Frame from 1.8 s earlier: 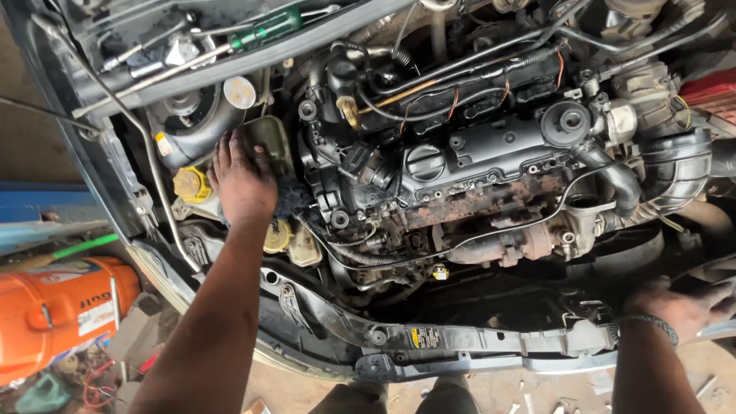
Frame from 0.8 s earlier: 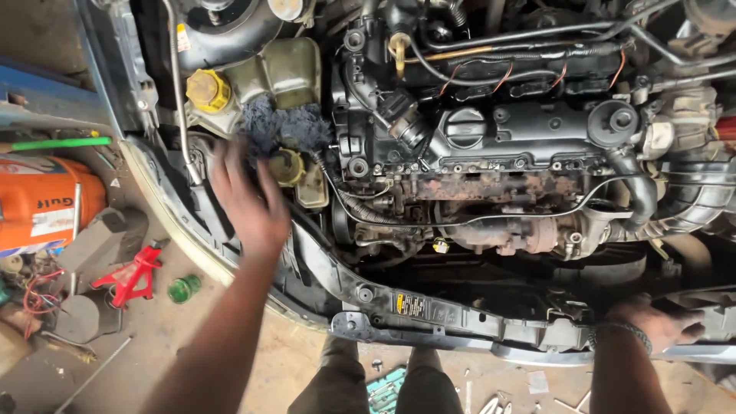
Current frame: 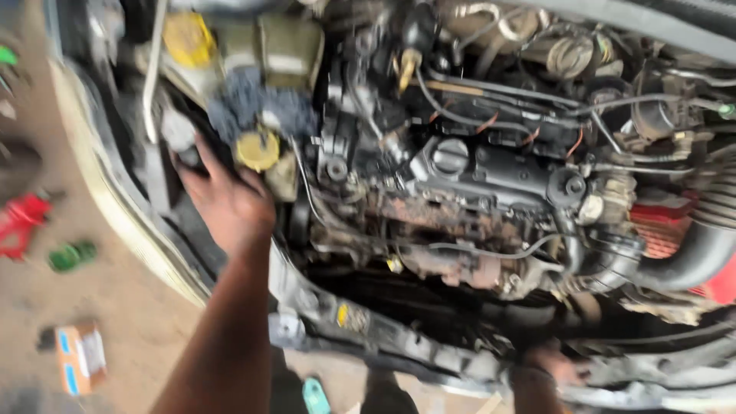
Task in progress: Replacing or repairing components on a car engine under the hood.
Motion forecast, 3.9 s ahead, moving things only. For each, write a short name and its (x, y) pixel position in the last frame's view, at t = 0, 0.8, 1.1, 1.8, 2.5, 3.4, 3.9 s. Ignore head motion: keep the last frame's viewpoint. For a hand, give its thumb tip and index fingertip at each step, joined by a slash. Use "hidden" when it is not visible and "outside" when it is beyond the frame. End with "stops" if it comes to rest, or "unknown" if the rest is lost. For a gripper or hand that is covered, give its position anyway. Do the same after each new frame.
black rubber fuel primer bulb: (417, 28) (414, 2) (416, 3) (412, 3) (421, 12) outside outside
left hand: (240, 166)/(189, 131) (237, 160)/(176, 122) (236, 159)/(179, 120) (238, 160)/(177, 120) (243, 159)/(186, 125) (244, 162)/(188, 121) (245, 166)/(189, 127)
right hand: (539, 355)/(551, 360) outside outside outside/(412, 7) outside/(420, 14) (474, 82)/(479, 64) outside

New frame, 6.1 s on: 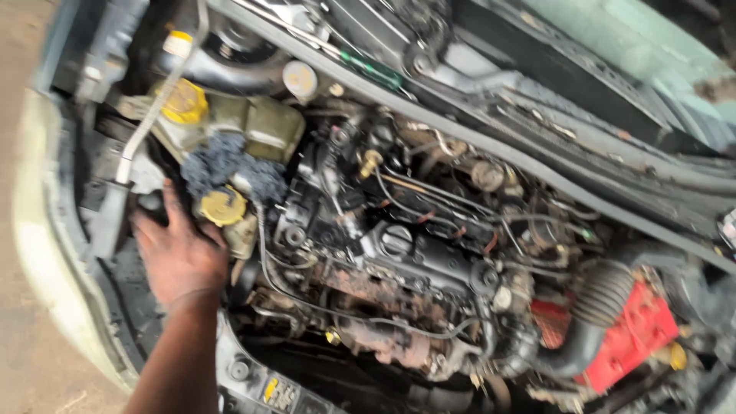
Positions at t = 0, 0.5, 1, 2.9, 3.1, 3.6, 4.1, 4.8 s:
left hand: (207, 224)/(163, 180) (200, 230)/(150, 189) (203, 237)/(155, 196) (207, 224)/(167, 177) stops

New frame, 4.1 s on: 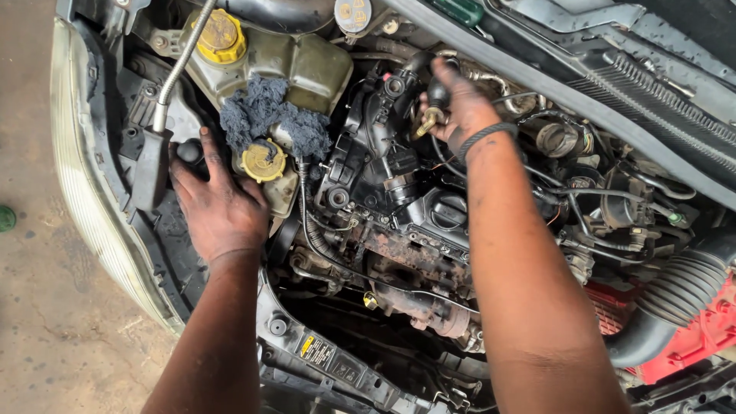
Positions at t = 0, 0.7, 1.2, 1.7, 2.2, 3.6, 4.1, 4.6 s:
black rubber fuel primer bulb: (440, 89) (443, 89) (438, 89) (435, 90) (450, 99) stops
left hand: (245, 179)/(202, 124) (245, 179)/(202, 126) (245, 179)/(203, 126) (243, 183)/(206, 129) (250, 182)/(213, 129) (246, 185)/(215, 130) (251, 191)/(218, 138) (226, 190)/(224, 191)
right hand: (435, 66)/(432, 82) (461, 69)/(429, 86) (449, 71)/(428, 88) (445, 71)/(427, 89) (548, 195)/(558, 182) (509, 200)/(507, 195) (504, 202)/(498, 195) (516, 203)/(509, 203)

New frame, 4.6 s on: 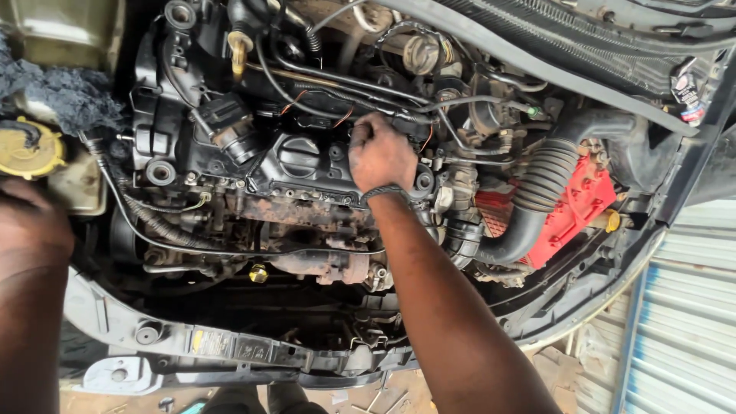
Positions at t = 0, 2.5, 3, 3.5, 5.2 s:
right hand: (366, 121)/(362, 123) (390, 158)/(386, 145) (384, 161)/(375, 160) (320, 160)/(315, 156) (255, 150)/(245, 140)

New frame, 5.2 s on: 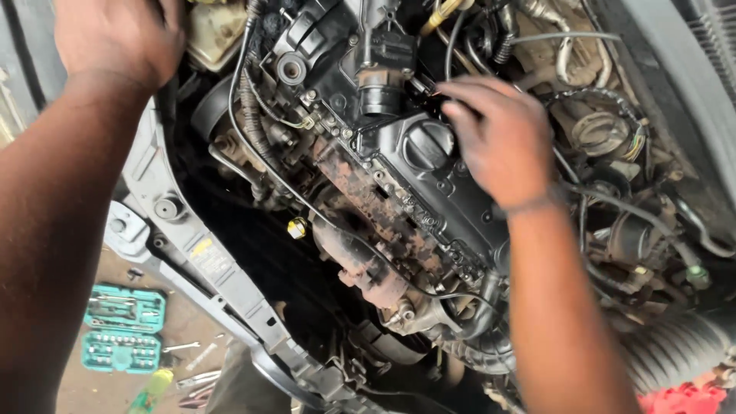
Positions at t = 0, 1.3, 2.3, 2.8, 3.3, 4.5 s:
blue-grey crumpled rag: (294, 36) (294, 36) outside hidden hidden hidden
right hand: (445, 109)/(442, 93) (491, 132)/(480, 124) (495, 134)/(491, 118) (496, 136)/(493, 116) (506, 144)/(503, 127) (510, 157)/(505, 136)

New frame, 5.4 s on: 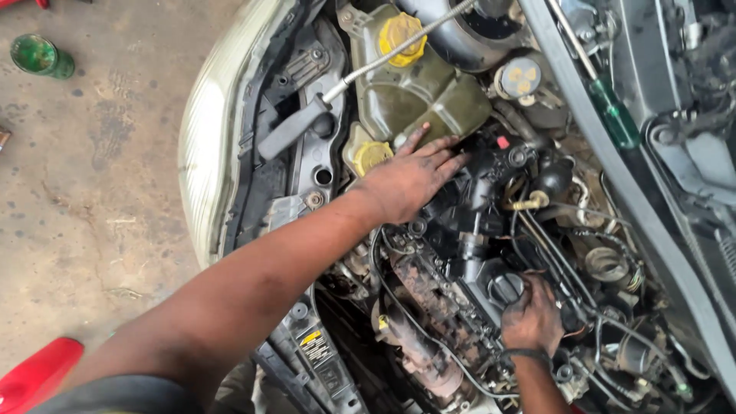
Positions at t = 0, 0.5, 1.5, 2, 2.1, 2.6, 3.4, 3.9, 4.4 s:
left hand: (423, 192)/(457, 161) (489, 186)/(460, 165) (467, 195)/(461, 172) (413, 127)/(424, 92) (412, 117)/(427, 83) (273, 220)/(264, 188) (231, 248)/(210, 269) (239, 254)/(215, 273) (240, 251)/(210, 273)
right hand: (526, 290)/(523, 274) (534, 300)/(527, 283) (533, 311)/(525, 293) (518, 294)/(517, 276) (514, 296)/(515, 277) (512, 300)/(515, 282) (508, 302)/(514, 287) (490, 253)/(490, 236) (398, 215)/(409, 214)

